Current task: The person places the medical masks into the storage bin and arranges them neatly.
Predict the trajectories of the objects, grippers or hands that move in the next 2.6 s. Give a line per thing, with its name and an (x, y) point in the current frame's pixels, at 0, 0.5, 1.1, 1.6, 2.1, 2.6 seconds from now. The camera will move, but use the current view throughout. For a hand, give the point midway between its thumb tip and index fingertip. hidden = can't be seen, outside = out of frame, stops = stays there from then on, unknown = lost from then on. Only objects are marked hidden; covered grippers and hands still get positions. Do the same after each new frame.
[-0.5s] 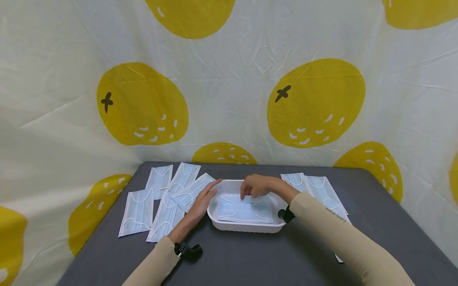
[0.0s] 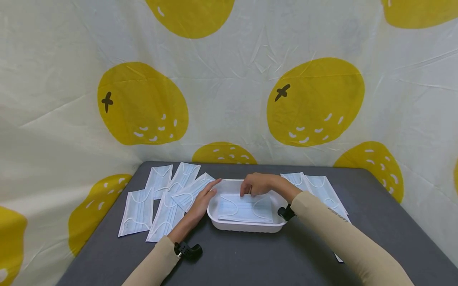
right hand: (252, 197) (251, 195) (260, 185) (289, 176) (312, 177) (325, 181)

